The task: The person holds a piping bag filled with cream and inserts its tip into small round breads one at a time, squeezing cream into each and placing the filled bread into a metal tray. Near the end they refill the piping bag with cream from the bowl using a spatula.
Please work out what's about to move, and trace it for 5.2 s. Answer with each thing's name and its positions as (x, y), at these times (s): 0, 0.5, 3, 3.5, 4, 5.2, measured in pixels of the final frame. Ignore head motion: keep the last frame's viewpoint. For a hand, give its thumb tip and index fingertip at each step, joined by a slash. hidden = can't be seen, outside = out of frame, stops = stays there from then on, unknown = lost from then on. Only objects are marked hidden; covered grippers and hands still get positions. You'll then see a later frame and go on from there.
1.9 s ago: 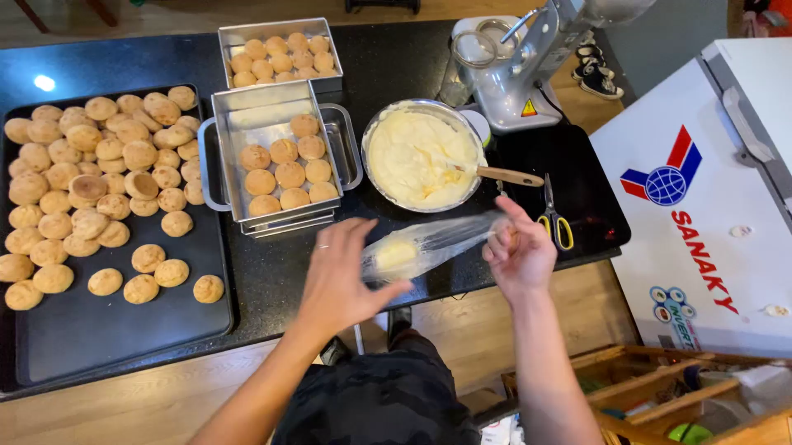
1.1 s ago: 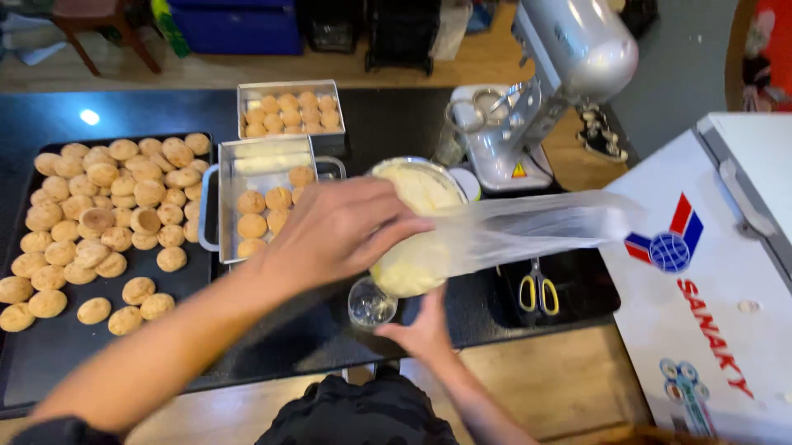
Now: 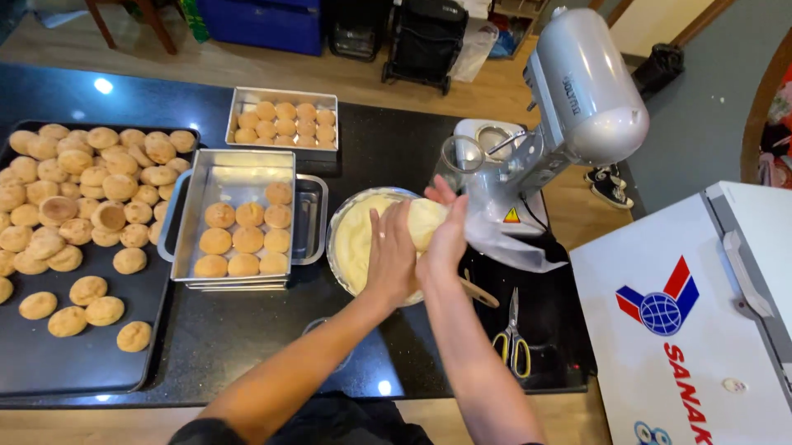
cream-filled piping bag: (429, 225) (453, 246) hidden hidden (465, 282) (449, 287)
small round bread: hidden hidden hidden (30, 239) (43, 243) (367, 232)
left hand: (427, 265)/(404, 204) (440, 277)/(440, 229) (49, 283)/(41, 275) (23, 246)/(11, 242) (47, 242)/(36, 234) (360, 230)/(365, 219)
right hand: (466, 196)/(433, 178) (484, 219)/(447, 222) unknown

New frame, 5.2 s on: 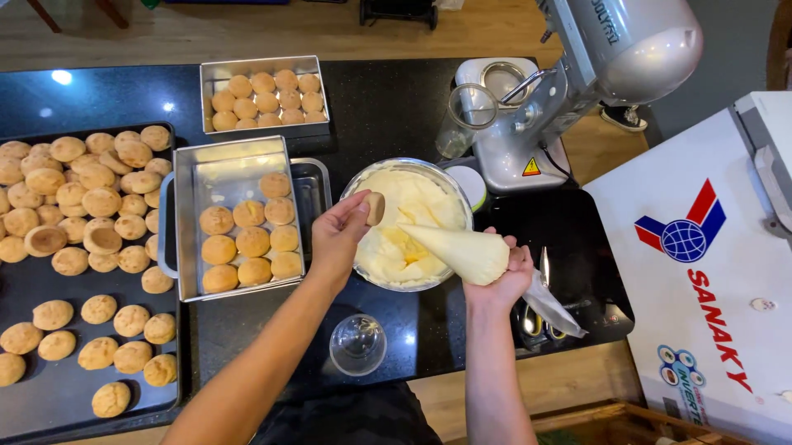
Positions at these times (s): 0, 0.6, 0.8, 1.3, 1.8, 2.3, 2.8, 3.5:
cream-filled piping bag: (468, 252) (465, 251) (466, 251) (465, 250) (464, 249) (462, 246) (466, 248) (516, 264)
small round bread: (374, 208) (382, 224) (380, 226) (379, 227) (379, 228) (378, 229) (380, 234) (392, 268)
left hand: (366, 208)/(369, 194) (380, 235)/(383, 208) (380, 239)/(382, 212) (380, 240)/(382, 213) (379, 241)/(381, 213) (379, 241)/(381, 215) (383, 246)/(384, 220) (393, 285)/(401, 257)
right hand: (521, 248)/(512, 270) (524, 233)/(515, 264) (523, 230)/(517, 259) (525, 228)/(517, 258) (523, 228)/(515, 257) (519, 222)/(513, 250) (524, 227)/(518, 251) (586, 259)/(571, 280)

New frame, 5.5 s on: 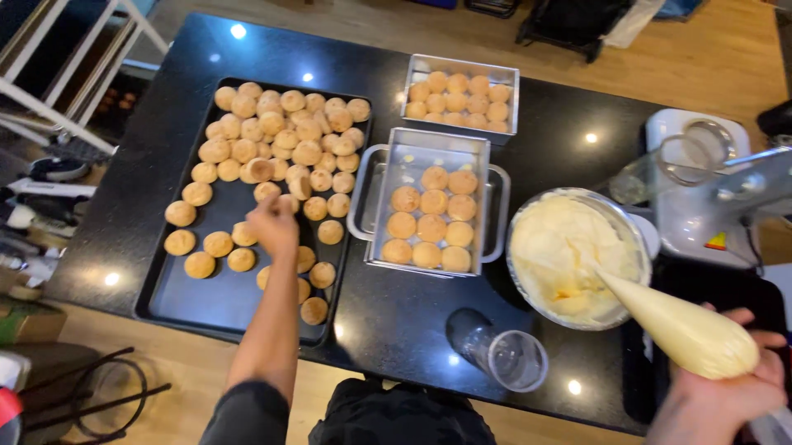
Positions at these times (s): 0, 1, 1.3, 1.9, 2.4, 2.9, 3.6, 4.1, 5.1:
cream-filled piping bag: (691, 331) (668, 330) (670, 329) (661, 321) (652, 315) (652, 319) (677, 326) (692, 332) (634, 366)
small round bread: (287, 204) (596, 281) (601, 282) (595, 274) (592, 270) (593, 272) (587, 280) (578, 283) (462, 205)
left hand: (288, 202)/(279, 194) (564, 275)/(564, 256) (580, 297)/(575, 257) (581, 290)/(573, 253) (581, 287)/(574, 252) (584, 287)/(577, 253) (587, 293)/(577, 265) (574, 291)/(573, 276) (409, 180)/(401, 158)
right hand: (765, 359)/(770, 357) (774, 332)/(754, 368) (778, 323)/(754, 358) (766, 315)/(742, 346) (750, 313)/(728, 341) (745, 318)/(725, 344) (785, 345)/(760, 364) outside/(766, 370) (741, 412)/(702, 414)

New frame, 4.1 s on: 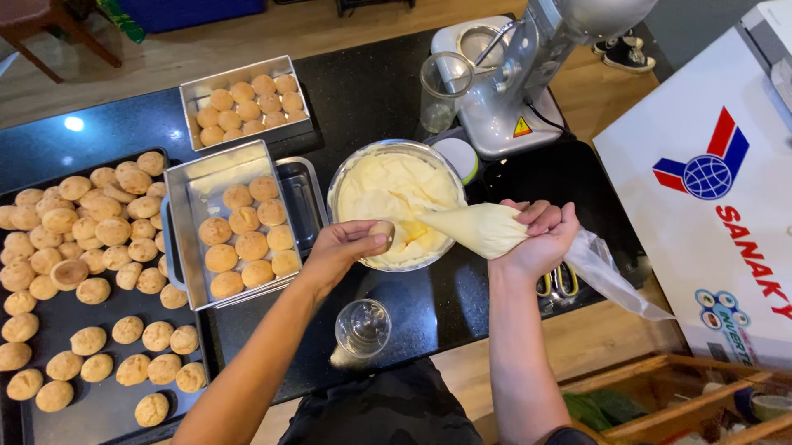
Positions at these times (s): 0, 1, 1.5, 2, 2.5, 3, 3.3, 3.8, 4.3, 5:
cream-filled piping bag: (483, 229) (495, 272) (484, 257) (471, 241) (455, 222) (447, 230) (448, 229) (449, 231) (451, 235) (455, 238)
small round bread: (380, 234) (264, 213) (212, 204) stops
small round bread: (142, 250) (142, 250) (126, 244) (112, 240) (172, 210) (331, 222) (342, 224) (348, 225) (352, 227) (357, 227)
left hand: (382, 242)/(385, 226) (216, 209)/(199, 193) (139, 231)/(131, 228) (150, 235)/(143, 235) (176, 222)/(168, 208) (314, 228)/(321, 203) (340, 241)/(335, 206) (349, 240)/(344, 207) (353, 242)/(348, 209) (360, 248)/(352, 208)
right hand: (573, 208)/(540, 233) (576, 268)/(553, 285) unknown

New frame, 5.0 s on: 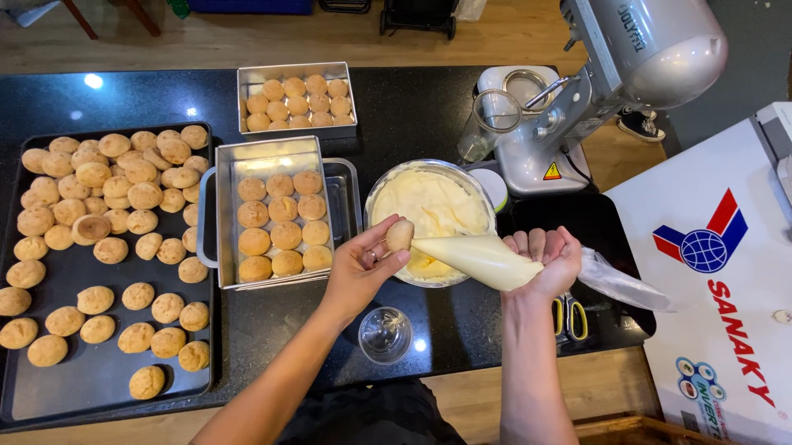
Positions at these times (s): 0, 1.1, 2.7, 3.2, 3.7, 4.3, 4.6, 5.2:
cream-filled piping bag: (488, 261) (524, 284) hidden hidden hidden (491, 252) (477, 256) (481, 261)
small round bread: (400, 235) (433, 284) (290, 159) stops
small round bread: (171, 251) (171, 251) (171, 251) (126, 263) (162, 249) (302, 219) (382, 226) (394, 237)
small round bread: (147, 245) (147, 245) (147, 245) (130, 270) (111, 297) (116, 267) stops
left hand: (404, 255)/(399, 216) (422, 302)/(436, 277) (243, 177)/(230, 161) (125, 272)/(119, 252) (163, 250)/(153, 242) (275, 223)/(275, 204) (364, 230)/(372, 203) (391, 252)/(394, 218)
right hand: (565, 228)/(551, 261) (607, 279)/(593, 297) unknown

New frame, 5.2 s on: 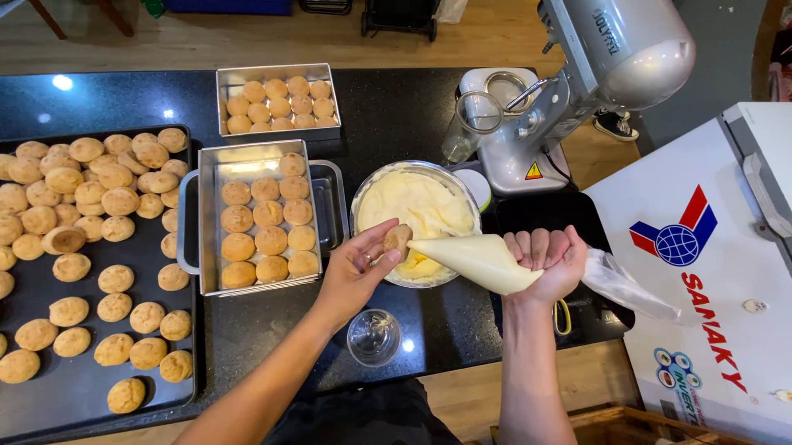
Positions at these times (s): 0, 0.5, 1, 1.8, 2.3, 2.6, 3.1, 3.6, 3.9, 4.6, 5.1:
cream-filled piping bag: (483, 261) (478, 259) (476, 260) (482, 259) (513, 271) (517, 276) (537, 284) (532, 283) (530, 283) stops
small round bread: (397, 240) (394, 241) (395, 242) (401, 241) (405, 251) (417, 268) (271, 175) (256, 166) (257, 169) (316, 184) (417, 279)
left hand: (397, 255)/(398, 221) (397, 256)/(396, 224) (397, 257)/(397, 226) (403, 256)/(400, 226) (407, 263)/(407, 238) (410, 293)/(418, 275) (296, 178)/(271, 172) (264, 171)/(246, 160) (269, 169)/(246, 164) (316, 200)/(312, 175) (407, 296)/(424, 275)
right hand: (575, 228)/(553, 267) (564, 224)/(546, 262) (559, 224)/(542, 259) (548, 240)/(541, 263) (586, 266)/(573, 287) (595, 275)/(578, 295) (604, 285)/(594, 303) (603, 279)/(592, 298) stops

